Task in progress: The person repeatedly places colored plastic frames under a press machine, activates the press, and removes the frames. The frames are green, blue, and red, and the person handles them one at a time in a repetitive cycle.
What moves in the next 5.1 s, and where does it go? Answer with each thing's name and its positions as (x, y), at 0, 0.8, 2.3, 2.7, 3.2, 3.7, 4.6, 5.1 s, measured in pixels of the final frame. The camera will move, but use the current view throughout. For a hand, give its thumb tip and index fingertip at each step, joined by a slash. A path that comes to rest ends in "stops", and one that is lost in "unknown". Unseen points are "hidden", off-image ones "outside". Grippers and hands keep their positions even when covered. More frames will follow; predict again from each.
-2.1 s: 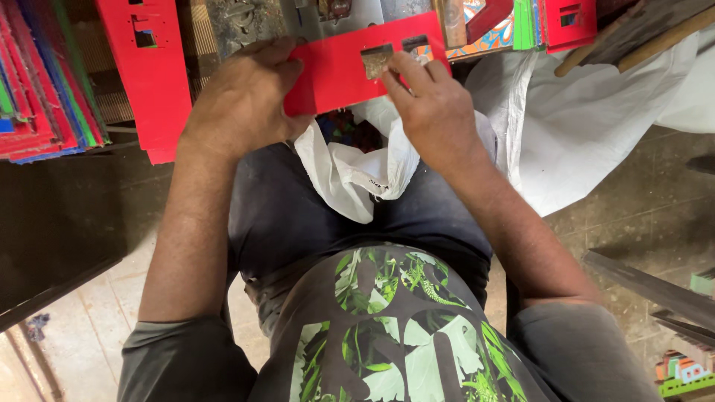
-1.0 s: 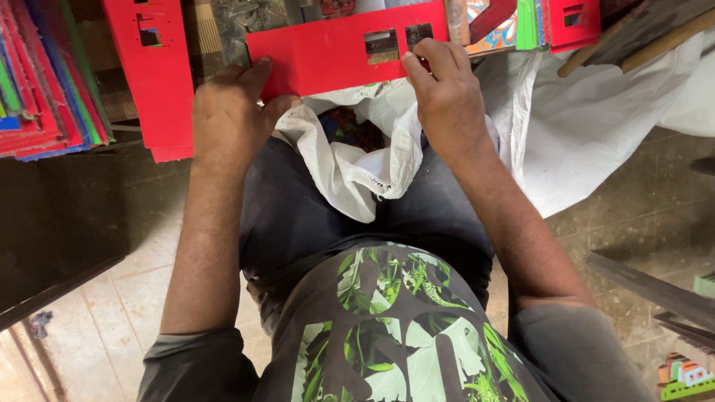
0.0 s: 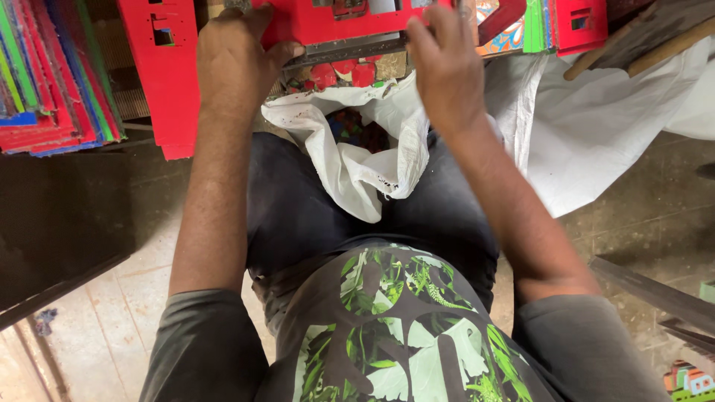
red plastic frame: (349, 22) (346, 26) (328, 38) (490, 127) (581, 1) (576, 21) stops
red plastic frame: (165, 65) (165, 65) (165, 65) (150, 43) (154, 63) (170, 74) (356, 74) (350, 55)
left hand: (296, 55)/(265, 14) (297, 52)/(264, 10) (289, 65)/(255, 39) (200, 117)/(139, 104) (181, 138)/(144, 135) (182, 129)/(127, 108) (298, 115)/(291, 56) (303, 105)/(274, 51)
right hand: (412, 42)/(411, 28) (394, 133)/(396, 117) (407, 40)/(388, 25) (532, 182)/(536, 156) (560, 40)/(569, 39) (510, 105)/(514, 89) (406, 101)/(389, 77) (405, 80)/(387, 55)

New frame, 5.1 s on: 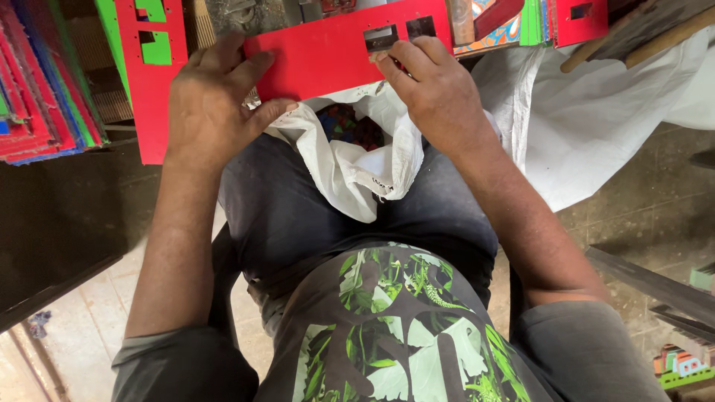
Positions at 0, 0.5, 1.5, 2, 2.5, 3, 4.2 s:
red plastic frame: (344, 54) (341, 29) (343, 25) (342, 21) (333, 23) (327, 22) (597, 1)
left hand: (295, 107)/(263, 53) (281, 71)/(263, 36) (276, 51)/(261, 21) (274, 49)/(254, 19) (275, 49)/(255, 19) (274, 46)/(254, 28) (193, 138)/(148, 136)
right hand: (401, 81)/(382, 56) (425, 51)/(410, 30) (383, 174)/(384, 161) (404, 95)/(405, 63) (413, 25)/(395, 12) (408, 25)/(393, 12) (574, 39)/(585, 36)

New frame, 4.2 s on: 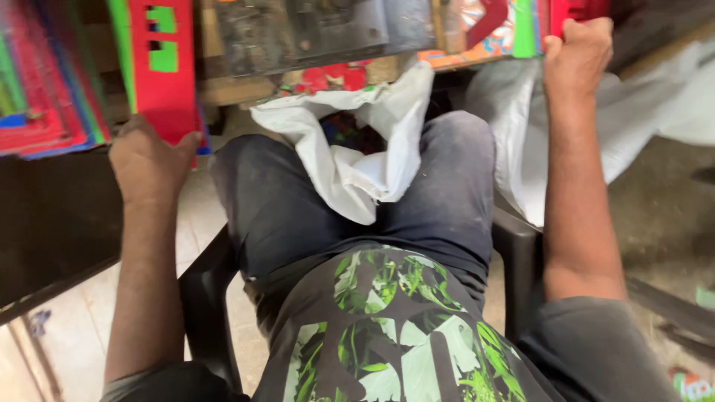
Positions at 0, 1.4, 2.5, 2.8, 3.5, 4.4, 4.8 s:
red plastic frame: (574, 11) (556, 25) stops
red plastic frame: (164, 76) (344, 72) (330, 34) (334, 24) (339, 34) (322, 33) (325, 31)
left hand: (195, 140)/(151, 138) (294, 119)/(280, 73) (283, 68)/(261, 36) (283, 55)/(261, 22) (282, 52)/(262, 30) (280, 52)/(258, 22) (279, 50)/(258, 16)
right hand: (554, 46)/(565, 43) (387, 105)/(383, 76) (403, 49)/(396, 30) (402, 35)/(398, 17) (358, 184)/(354, 168) (408, 34)/(380, 15) (404, 37)/(380, 12)

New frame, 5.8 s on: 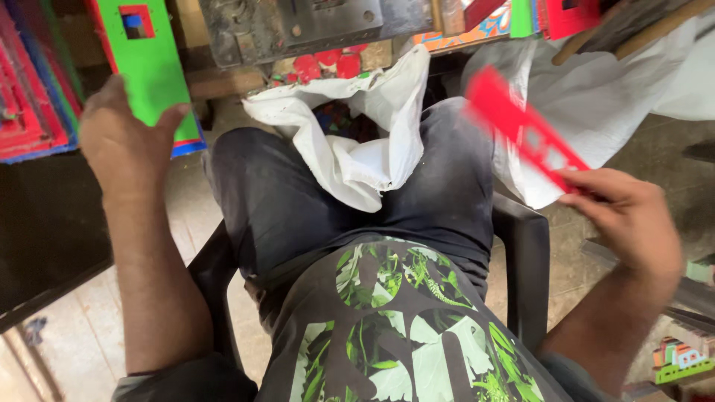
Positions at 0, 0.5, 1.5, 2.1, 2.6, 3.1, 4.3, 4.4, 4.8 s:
red plastic frame: (525, 132) outside (581, 14) stops
green plastic frame: (145, 58) (141, 49) (177, 81) (335, 71) (342, 41) (337, 17) (326, 17) (328, 19) (328, 12)
left hand: (196, 117)/(142, 97) (186, 113)/(138, 107) (195, 153)/(151, 135) (283, 123)/(261, 76) (290, 88)/(274, 57) (274, 37)/(264, 30) (267, 48)/(263, 25) (266, 47)/(263, 24) (267, 41)/(260, 26)
right hand: (557, 192)/(557, 165) (549, 29)/(566, 23) (426, 136)/(430, 110) (384, 103)/(362, 78) (391, 60)/(376, 42) (418, 17)/(413, 3) (460, 3)/(451, 20) (458, 3)/(450, 20) unknown

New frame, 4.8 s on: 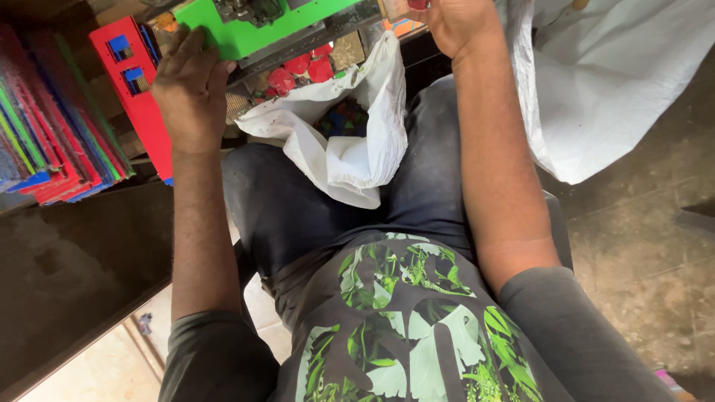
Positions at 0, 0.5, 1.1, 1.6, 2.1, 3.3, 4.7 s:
green plastic frame: (274, 27) (265, 24) (250, 39) (481, 120) outside outside outside
red plastic frame: (139, 96) (139, 96) (139, 96) (139, 96) (136, 98) (278, 48) (261, 23)
left hand: (228, 68)/(215, 57) (226, 61)/(207, 47) (228, 73)/(192, 41) (210, 124)/(137, 105) (183, 150)/(143, 153) (254, 109)/(233, 70) (228, 58)/(205, 43)

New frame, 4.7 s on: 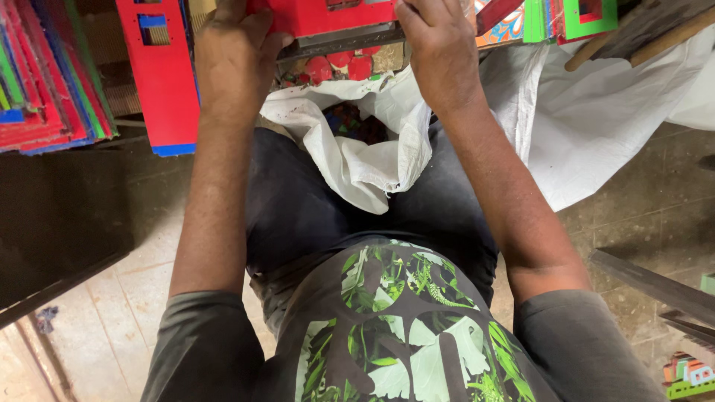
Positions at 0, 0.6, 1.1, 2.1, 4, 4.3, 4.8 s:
red plastic frame: (341, 18) (340, 19) (338, 18) (335, 19) outside (585, 20) (585, 20)
red plastic frame: (162, 65) (162, 65) (162, 65) (162, 65) (211, 111) (343, 94) (366, 54)
left hand: (285, 42)/(267, 21) (287, 39)/(270, 14) (286, 38)/(268, 13) (285, 37)/(268, 15) (200, 187)/(162, 155) (286, 154)/(273, 108) (312, 100)/(301, 62)
right hand: (412, 27)/(401, 6) (413, 28)/(401, 5) (404, 33)/outside (401, 27)/outside outside (428, 134)/(439, 106) (398, 79)/(390, 55)

